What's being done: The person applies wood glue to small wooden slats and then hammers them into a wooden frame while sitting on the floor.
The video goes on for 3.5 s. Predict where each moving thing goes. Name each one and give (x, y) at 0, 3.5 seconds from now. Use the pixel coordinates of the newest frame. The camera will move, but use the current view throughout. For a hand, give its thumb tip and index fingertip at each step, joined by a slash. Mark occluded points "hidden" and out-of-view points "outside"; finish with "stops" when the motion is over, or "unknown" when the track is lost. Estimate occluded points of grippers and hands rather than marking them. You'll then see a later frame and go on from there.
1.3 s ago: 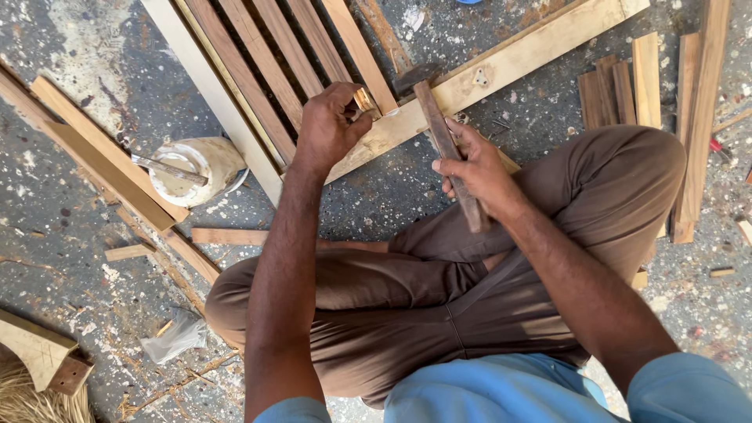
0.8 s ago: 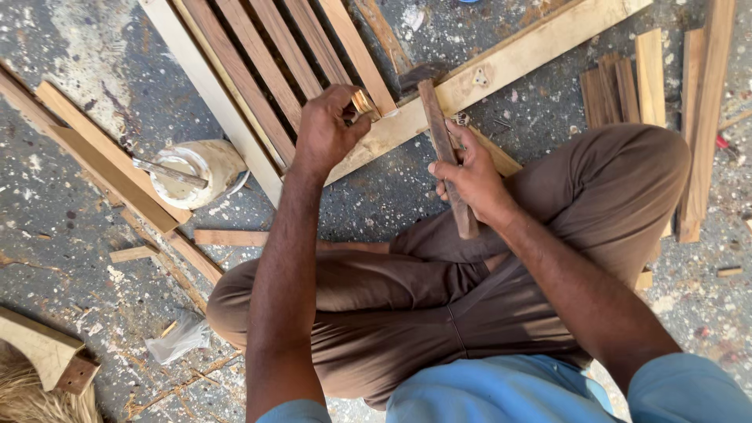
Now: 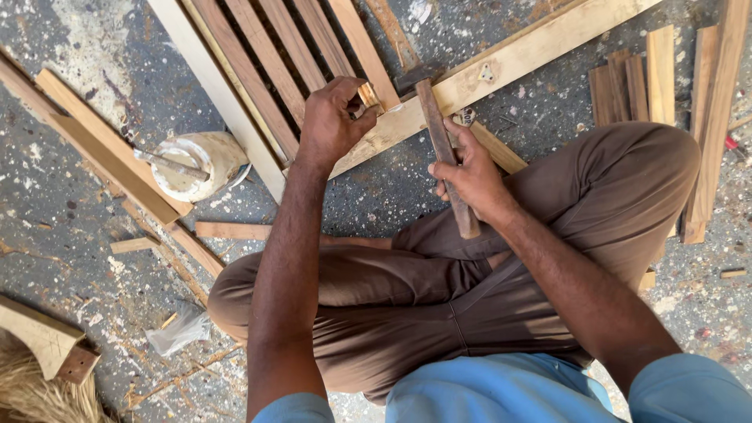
hammer with wooden handle: (442, 141) (468, 99)
right hand: (433, 169)/(444, 119) (459, 131)/(476, 87)

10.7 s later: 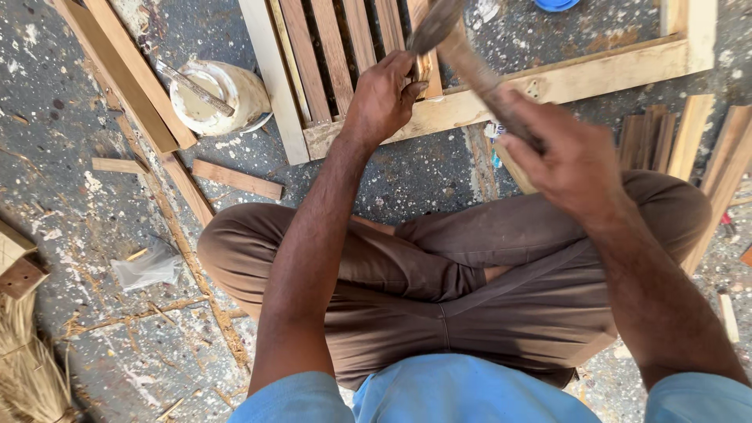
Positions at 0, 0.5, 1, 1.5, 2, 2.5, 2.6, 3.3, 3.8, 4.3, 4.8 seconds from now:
hammer with wooden handle: (472, 71) (488, 77) (525, 95) (551, 31) (564, 72) (564, 72) (564, 72) (564, 72) (564, 72) (564, 72) (568, 61)
short light wooden strip: (422, 71) (423, 72) (425, 94) (424, 68) (472, 151) (465, 168) (464, 165) (460, 162) (443, 142) (446, 142) (439, 145)
left hand: (423, 84)/(418, 64) (424, 88)/(420, 65) (424, 100)/(421, 77) (424, 70)/(410, 63) (399, 143)/(396, 108) (381, 130)/(379, 104) (377, 126)/(382, 103) (377, 126)/(376, 99) (367, 134)/(367, 104) (371, 135)/(371, 106) (410, 110)/(395, 110)
right hand: (497, 139)/(503, 91) (495, 147)/(505, 99) (508, 129)/(537, 74) (532, 86)/(555, 34) (477, 174)/(485, 134) (471, 187)/(482, 166) (469, 186)/(482, 165) (470, 185)/(480, 160) (434, 155)/(450, 144) (439, 151)/(455, 141) (565, 110)/(576, 111)

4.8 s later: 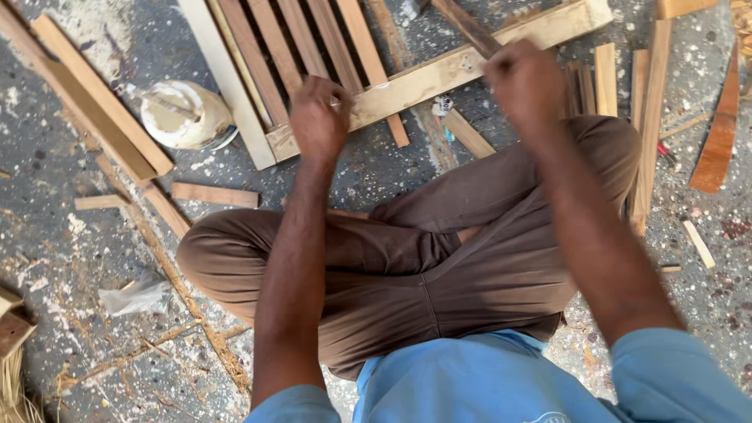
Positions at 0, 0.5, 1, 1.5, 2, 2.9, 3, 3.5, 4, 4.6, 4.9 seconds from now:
hammer with wooden handle: (476, 33) (466, 34) (461, 40) (462, 44) (466, 42) (474, 51) (474, 51) (476, 54) (474, 51) (415, 99) (415, 102)
left hand: (356, 97)/(342, 98) (477, 109)/(475, 107) (480, 105)/(476, 95) (483, 101)/(477, 97) (367, 75)/(367, 70) (373, 78)/(371, 74) (374, 78)/(371, 74) (374, 79)/(372, 74) (375, 80)/(374, 76) (378, 85)/(365, 70) (378, 88)/(364, 74)
right hand: (484, 71)/(495, 72) (479, 61)/(495, 38) (474, 54)/(486, 38) (469, 55)/(478, 41) (469, 58)/(480, 38) (471, 61)/(481, 43) (468, 61)/(481, 42) (466, 66)/(478, 45) (465, 65)/(473, 39) (429, 130)/(428, 96) (432, 136)/(432, 103)

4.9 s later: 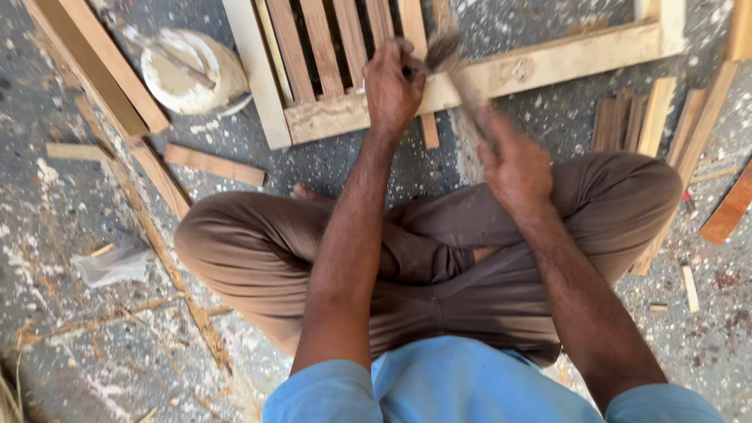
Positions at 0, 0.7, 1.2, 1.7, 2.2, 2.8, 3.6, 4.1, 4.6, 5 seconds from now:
hammer with wooden handle: (469, 100) (473, 97) (476, 101) (479, 76) (496, 76) (463, 85) (466, 84) (482, 75) (457, 104) (454, 99)
left hand: (420, 68)/(410, 49) (417, 71)/(408, 54) (417, 128)/(411, 37) (414, 128)/(410, 44) (415, 119)/(411, 36) stops
right hand: (480, 143)/(490, 106) (476, 137)/(489, 96) (477, 150)/(496, 109) (473, 126)/(491, 88) (484, 120)/(504, 86) (463, 128)/(478, 89) (466, 128)/(480, 94) (477, 127)/(495, 94) (468, 134)/(482, 97) (462, 132)/(473, 97)

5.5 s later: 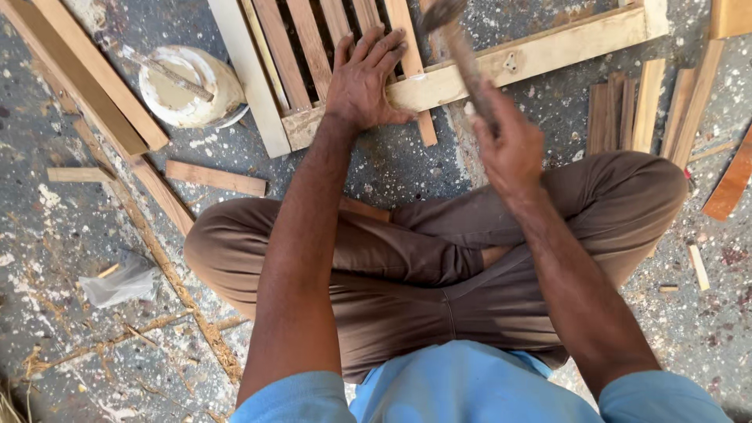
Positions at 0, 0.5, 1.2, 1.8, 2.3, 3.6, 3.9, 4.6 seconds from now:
hammer with wooden handle: (469, 71) (484, 55) (476, 72) (466, 73) (505, 55) (610, 48) (600, 46) (576, 42)
left hand: (413, 123)/(402, 40) (413, 128)/(400, 42) (417, 134)/(394, 33) (411, 132)/(391, 33) (414, 134)/(393, 42) (485, 103)/(487, 92) (392, 70)/(394, 58) (383, 61)/(384, 60)
right hand: (474, 119)/(487, 84) (487, 107)/(503, 73) (487, 109)/(496, 74) (479, 118)/(483, 83) (504, 98)/(524, 69) (599, 48)/(639, 21) (589, 52)/(621, 23) (564, 62)/(593, 25)

